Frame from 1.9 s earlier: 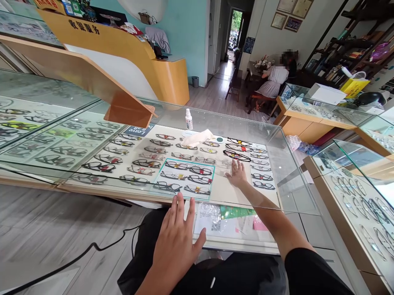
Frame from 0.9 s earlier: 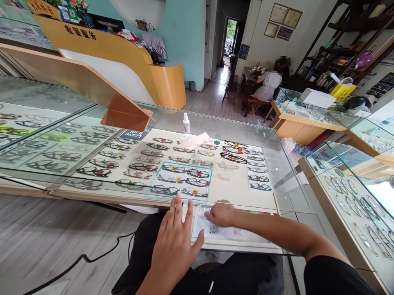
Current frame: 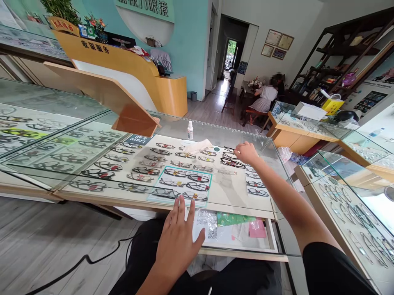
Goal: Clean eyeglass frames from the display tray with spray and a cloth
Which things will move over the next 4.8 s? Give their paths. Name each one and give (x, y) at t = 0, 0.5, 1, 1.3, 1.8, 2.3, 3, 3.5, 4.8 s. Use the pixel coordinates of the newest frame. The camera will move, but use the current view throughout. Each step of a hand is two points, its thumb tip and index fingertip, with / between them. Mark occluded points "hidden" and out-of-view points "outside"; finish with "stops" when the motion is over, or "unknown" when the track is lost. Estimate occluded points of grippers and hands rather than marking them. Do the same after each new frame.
dark eyeglass frame with yellow tag: (234, 150) (231, 145) (226, 226) (230, 193) (228, 182) stops
dark eyeglass frame with red tag: (233, 157) (233, 157) (233, 157) (233, 157) (233, 157) (233, 157) (233, 157) (234, 156) (227, 233)
right hand: (234, 150)/(236, 155) (232, 156)/(232, 149) (230, 251)/(227, 225) (226, 210)/(231, 194) (224, 193)/(229, 183) (221, 192)/(226, 182) (219, 243)/(216, 239) (243, 157)/(239, 159) (233, 256)/(230, 231)

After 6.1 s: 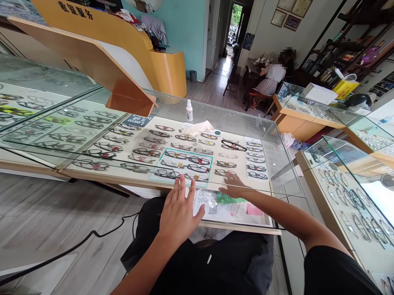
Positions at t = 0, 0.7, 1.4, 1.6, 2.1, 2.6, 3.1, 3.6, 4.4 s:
black eyeglass frame: (233, 146) (233, 144) (231, 154) (227, 198) (227, 187) (225, 182) stops
right hand: (218, 189)/(223, 181) (238, 151)/(234, 149) (234, 175)/(232, 158) (242, 227)/(229, 198) (224, 202)/(227, 189) (219, 195)/(224, 184) (220, 195)/(224, 185) (206, 195)/(206, 196) (195, 195)/(197, 189)

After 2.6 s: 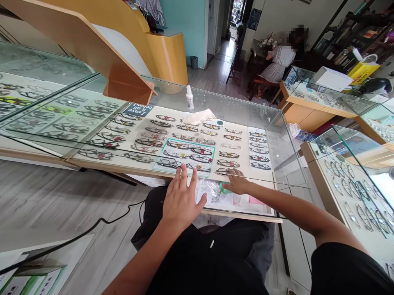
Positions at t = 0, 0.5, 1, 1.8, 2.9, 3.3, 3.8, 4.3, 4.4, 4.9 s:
black eyeglass frame with orange tag: (199, 168) (199, 168) (199, 168) (198, 170) (267, 161) (265, 162) stops
black eyeglass frame with red tag: (201, 159) (201, 159) (201, 159) (201, 159) (201, 159) (201, 159) (201, 159) (201, 159) (201, 158) (214, 179)
left hand: (202, 191)/(195, 170) (202, 191)/(195, 170) (202, 192)/(196, 170) (201, 193)/(195, 170) (205, 208)/(204, 198) (206, 190)/(207, 181) (199, 162)/(201, 163) (203, 164)/(202, 161) (201, 163)/(202, 163) (212, 185)/(215, 185)
right hand: (221, 184)/(226, 174) (222, 185)/(226, 175) (208, 185)/(208, 186) (197, 185)/(199, 178) (270, 171)/(265, 162) (269, 180)/(264, 170) (252, 223)/(249, 219) stops

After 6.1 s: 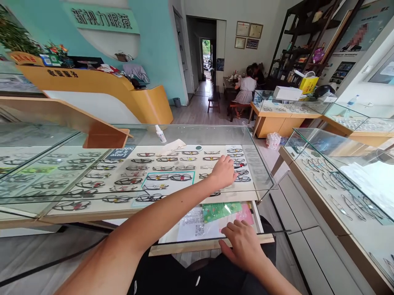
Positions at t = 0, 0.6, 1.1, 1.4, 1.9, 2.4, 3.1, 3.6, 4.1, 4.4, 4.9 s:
black eyeglass frame with red tag: (180, 178) (180, 178) (179, 179) (180, 179) (183, 197) (214, 178) (231, 157) stops
left hand: (238, 173)/(230, 170) (203, 219)/(197, 225) (181, 190)/(183, 181) (182, 188)/(183, 181) (186, 213)/(186, 202) (213, 200)/(212, 185) (238, 168)/(229, 161) (238, 167)/(232, 162) (205, 207)/(201, 211) (190, 181)/(189, 174) (188, 176)/(189, 169)

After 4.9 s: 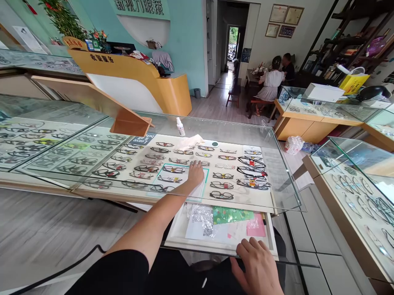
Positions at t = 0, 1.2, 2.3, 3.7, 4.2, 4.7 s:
thin gray eyeglass frame: (201, 164) (256, 215) (255, 156) stops
thin eyeglass frame with yellow tag: (204, 155) (204, 155) (204, 155) (204, 155) (204, 156) (214, 157)
left hand: (202, 173)/(204, 164) (242, 232)/(254, 220) (262, 164)/(253, 161) (209, 164)/(206, 158) (208, 159)/(205, 156) (221, 170)/(216, 158)
right hand: (236, 254)/(240, 261) (234, 256)/(239, 258) (230, 254)/(237, 253) (234, 254)/(240, 261) unknown

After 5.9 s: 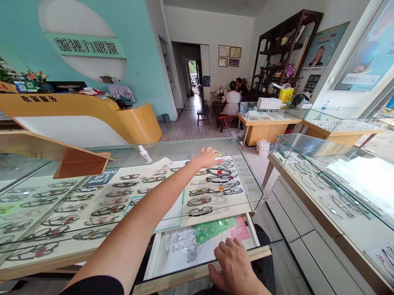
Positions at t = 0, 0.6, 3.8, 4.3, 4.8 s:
dark oval eyeglass frame with pale tag: (177, 169) (177, 169) (214, 201) (220, 195) (217, 149)
left hand: (224, 160)/(219, 160) (225, 162)/(220, 162) (213, 219)/(217, 202) (216, 212)/(221, 201) (222, 156)/(218, 155)

